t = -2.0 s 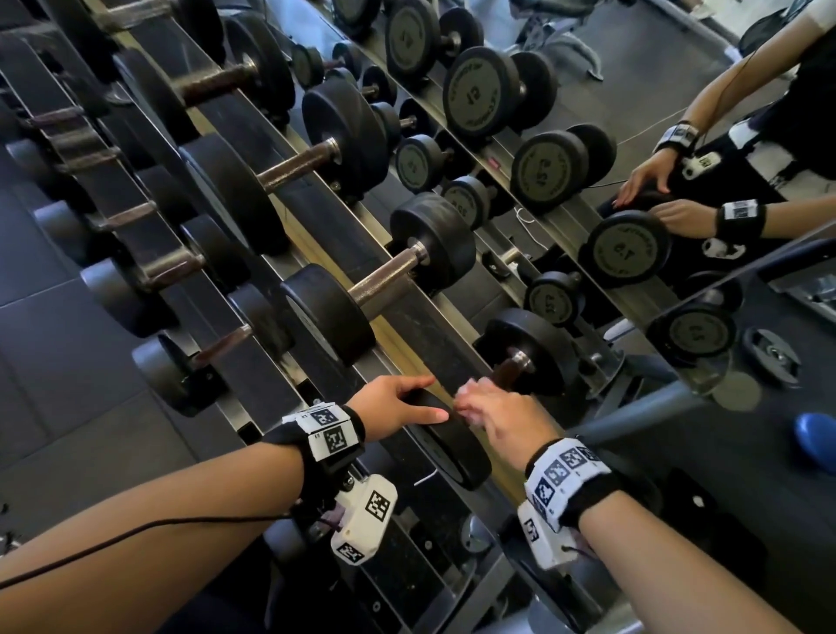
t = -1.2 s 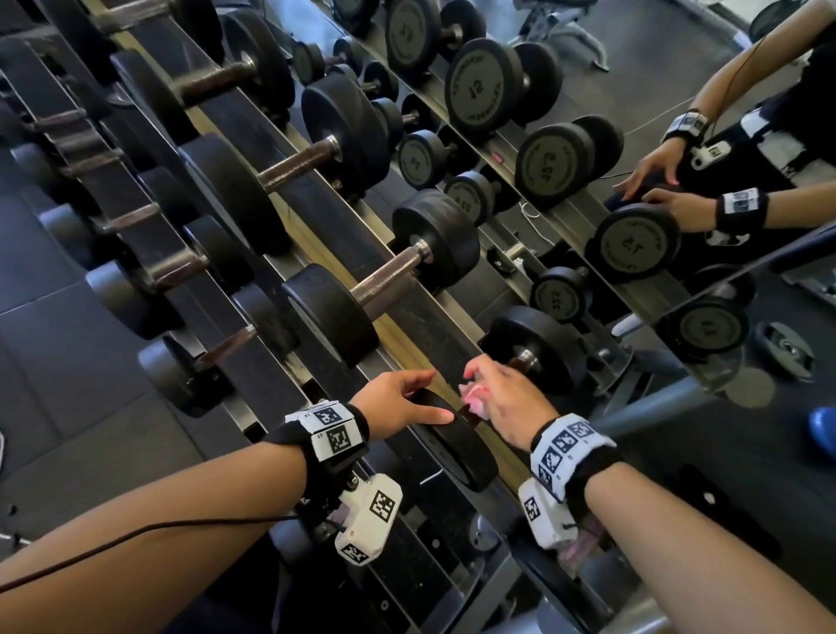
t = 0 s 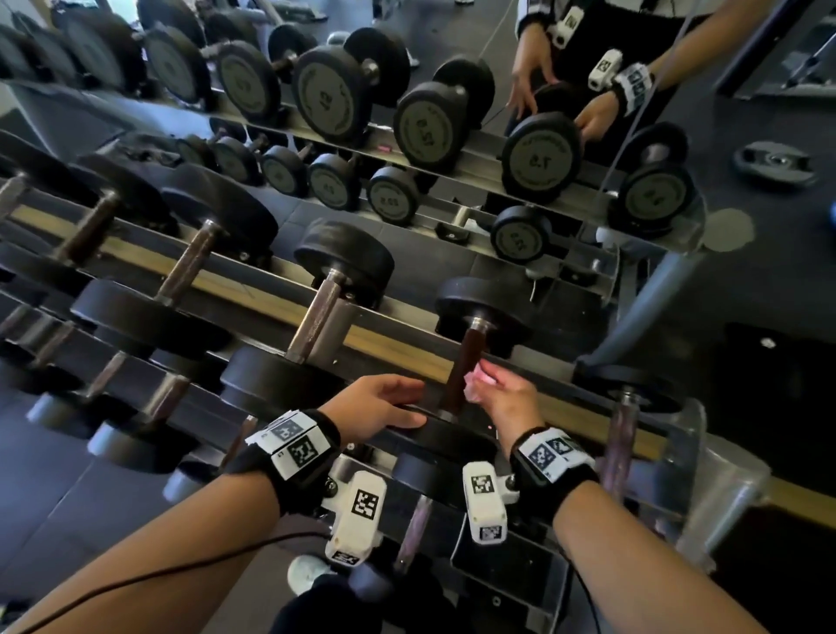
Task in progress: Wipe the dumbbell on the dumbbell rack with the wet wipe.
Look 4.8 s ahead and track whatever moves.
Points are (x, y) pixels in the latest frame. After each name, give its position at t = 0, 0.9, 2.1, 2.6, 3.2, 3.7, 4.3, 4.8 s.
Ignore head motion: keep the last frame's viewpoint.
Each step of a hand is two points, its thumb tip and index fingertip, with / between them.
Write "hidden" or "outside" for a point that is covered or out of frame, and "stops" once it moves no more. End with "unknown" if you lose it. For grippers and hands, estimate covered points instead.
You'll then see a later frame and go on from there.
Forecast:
pink wet wipe: (477, 382) (503, 377) (479, 399) (481, 395) (535, 425) (602, 486) (671, 475) (648, 446)
left hand: (418, 426)/(422, 387) (421, 423)/(425, 389) (423, 424)/(423, 390) (482, 384)/(470, 384) (529, 397)/(533, 366) (599, 458)/(593, 460) (589, 494)/(583, 473) (592, 514)/(585, 492)
right hand: (471, 380)/(476, 363) (506, 381)/(499, 368) (469, 396)/(471, 394) (487, 390)/(503, 386) (557, 416)/(564, 420) (619, 471)/(625, 422) (689, 476)/(683, 458) (646, 435)/(637, 417)

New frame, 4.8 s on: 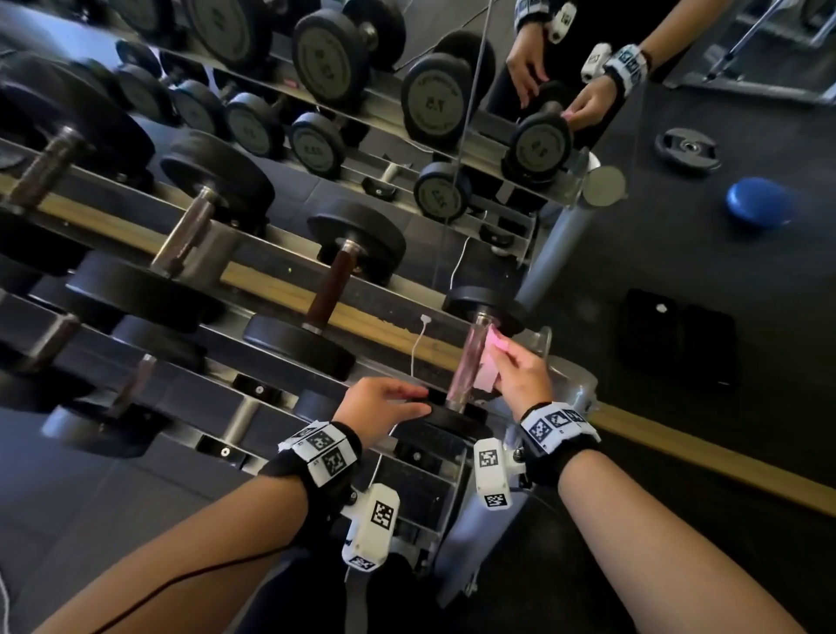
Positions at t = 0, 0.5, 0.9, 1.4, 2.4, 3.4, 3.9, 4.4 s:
pink wet wipe: (491, 358) (483, 406) (482, 364) (487, 332) (460, 344) (473, 348) (494, 384) (488, 355)
left hand: (428, 410)/(427, 394) (428, 411)/(422, 399) (427, 411)/(422, 399) (427, 407)/(424, 397) (427, 409)/(406, 390) (427, 407)/(405, 386) (429, 408)/(410, 393) (428, 409)/(414, 397)
right hand: (489, 348)/(486, 335) (473, 405)/(460, 401) (473, 367)/(459, 365) (508, 350)/(481, 339) (489, 365)/(450, 358) (500, 365)/(453, 343) (506, 392)/(487, 385) (487, 345)/(499, 353)

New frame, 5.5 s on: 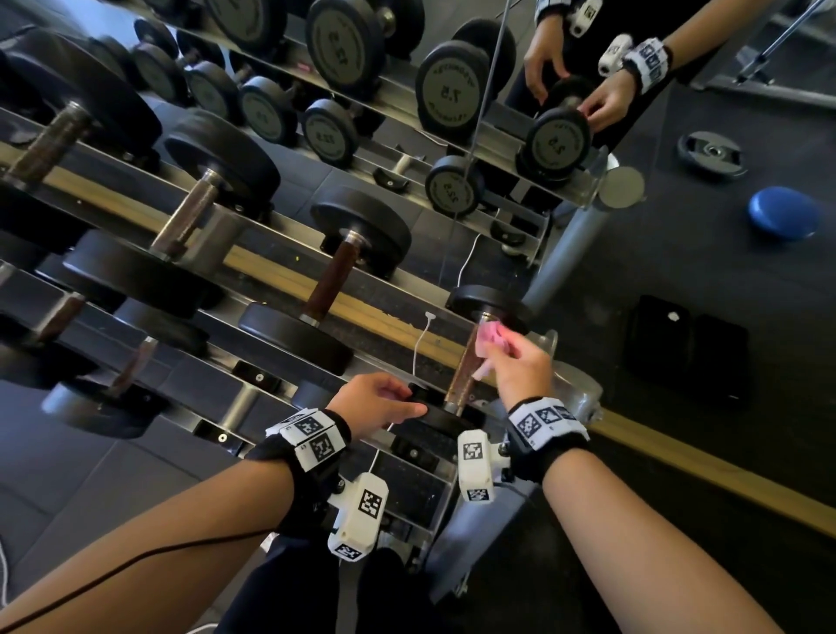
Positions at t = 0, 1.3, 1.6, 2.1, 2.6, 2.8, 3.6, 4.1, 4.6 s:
pink wet wipe: (490, 342) (486, 395) (506, 374) (501, 366) (493, 355) (482, 388) (489, 400) (476, 395) (466, 339)
right hand: (483, 338)/(493, 325) (491, 388)/(488, 387) (500, 369)/(507, 346) (495, 351)/(498, 355) (482, 355)/(480, 339) (476, 386)/(476, 370) (494, 404)/(485, 390) (473, 396)/(459, 385) (482, 361)/(453, 335)

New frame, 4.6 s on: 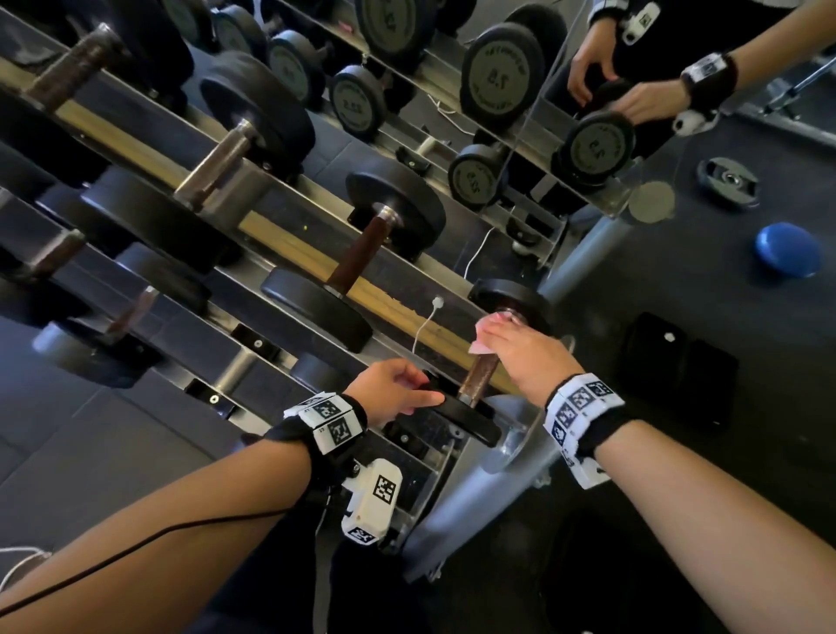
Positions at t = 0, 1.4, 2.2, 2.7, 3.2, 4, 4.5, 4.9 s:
pink wet wipe: (489, 333) (489, 380) (315, 436) (299, 412) (285, 436) (291, 427) (314, 446) (326, 429)
left hand: (442, 396)/(429, 384) (367, 410)/(372, 400) (260, 434)/(263, 427) (259, 476)/(274, 444) (252, 481)/(267, 444) (254, 478)/(269, 438) stops
right hand: (502, 358)/(475, 328) (482, 383)/(476, 375) (313, 440)/(319, 432) (320, 427)/(297, 409) (305, 450)/(283, 439) (303, 442)/(287, 419) (320, 448)/(309, 446) (323, 434)/(333, 416)

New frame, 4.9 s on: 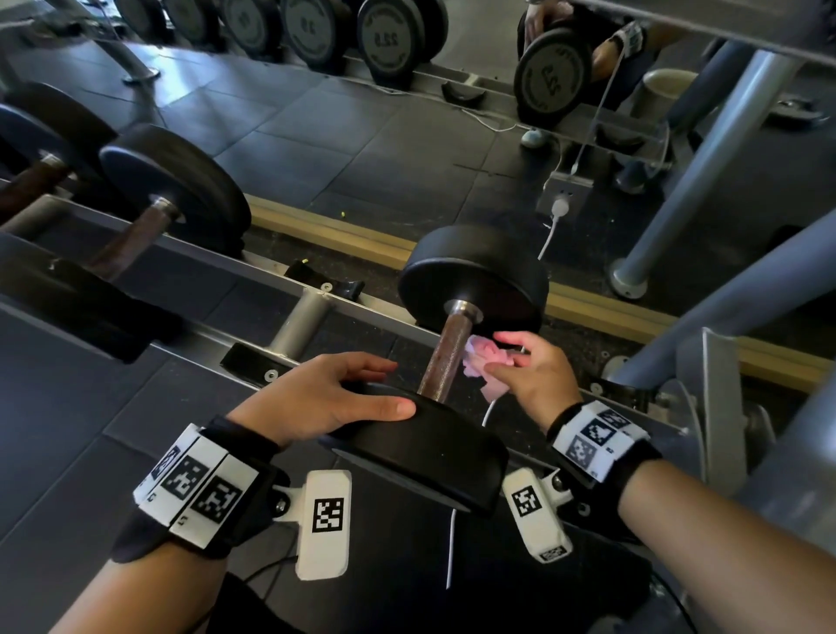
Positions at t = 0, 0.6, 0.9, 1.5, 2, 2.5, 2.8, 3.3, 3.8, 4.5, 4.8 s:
pink wet wipe: (486, 362) (471, 358) (479, 389) (469, 403) (468, 395) (470, 381) (473, 372) (436, 333) (437, 331) (403, 332) (415, 375)
left hand: (407, 409)/(404, 365) (408, 411)/(404, 364) (414, 414)/(403, 367) (417, 409)/(401, 364) (410, 407)/(403, 367) (410, 407)/(401, 372) (404, 408)/(394, 370) (388, 413)/(371, 362) (390, 414)/(375, 369) (392, 418)/(372, 367) (390, 420)/(369, 362)
right hand: (484, 369)/(490, 338) (468, 358)/(458, 335) (471, 382)/(460, 369) (469, 404)/(454, 386) (474, 401)/(455, 377) (469, 375)/(456, 356) (477, 367)/(452, 357) (458, 346)/(423, 336) (474, 347)/(431, 334) (431, 345)/(403, 347) (437, 358)/(412, 374)

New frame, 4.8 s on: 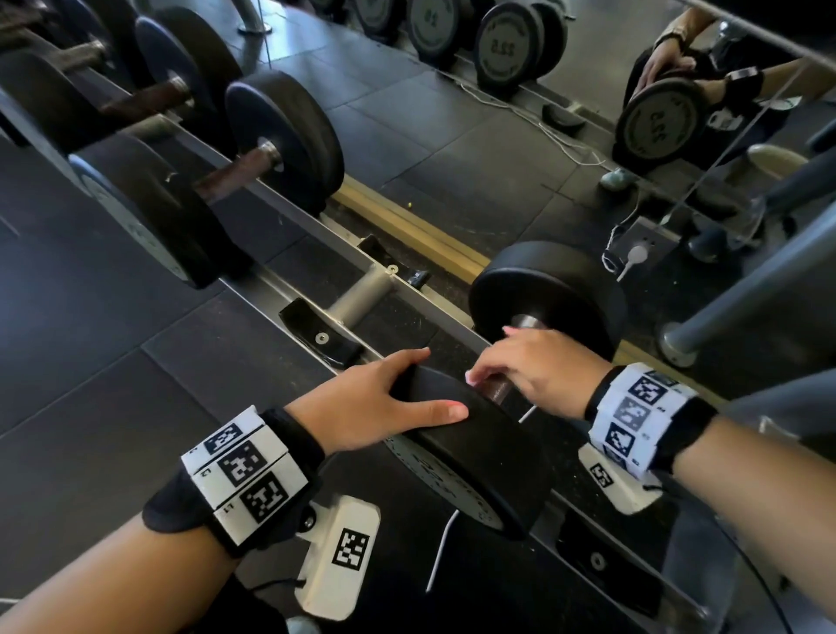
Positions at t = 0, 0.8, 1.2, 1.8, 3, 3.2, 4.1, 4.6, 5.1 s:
pink wet wipe: (472, 378) (485, 374) (480, 377) (479, 373) (216, 130) (231, 151) (204, 162) (216, 193) (260, 176)
left hand: (462, 414)/(437, 352) (461, 411)/(440, 353) (461, 404)/(437, 355) (467, 410)/(434, 360) (167, 167)/(170, 127) (168, 169)/(167, 124) (168, 170)/(167, 129) (166, 170)/(166, 130) (165, 170)/(171, 137)
right hand: (499, 367)/(469, 376) (487, 371)/(477, 374) (490, 377)/(472, 376) (484, 378)/(472, 372) (212, 125)/(207, 128) (229, 160)/(218, 153) (210, 160)/(202, 160) (221, 216)/(211, 215) (243, 184)/(257, 164)

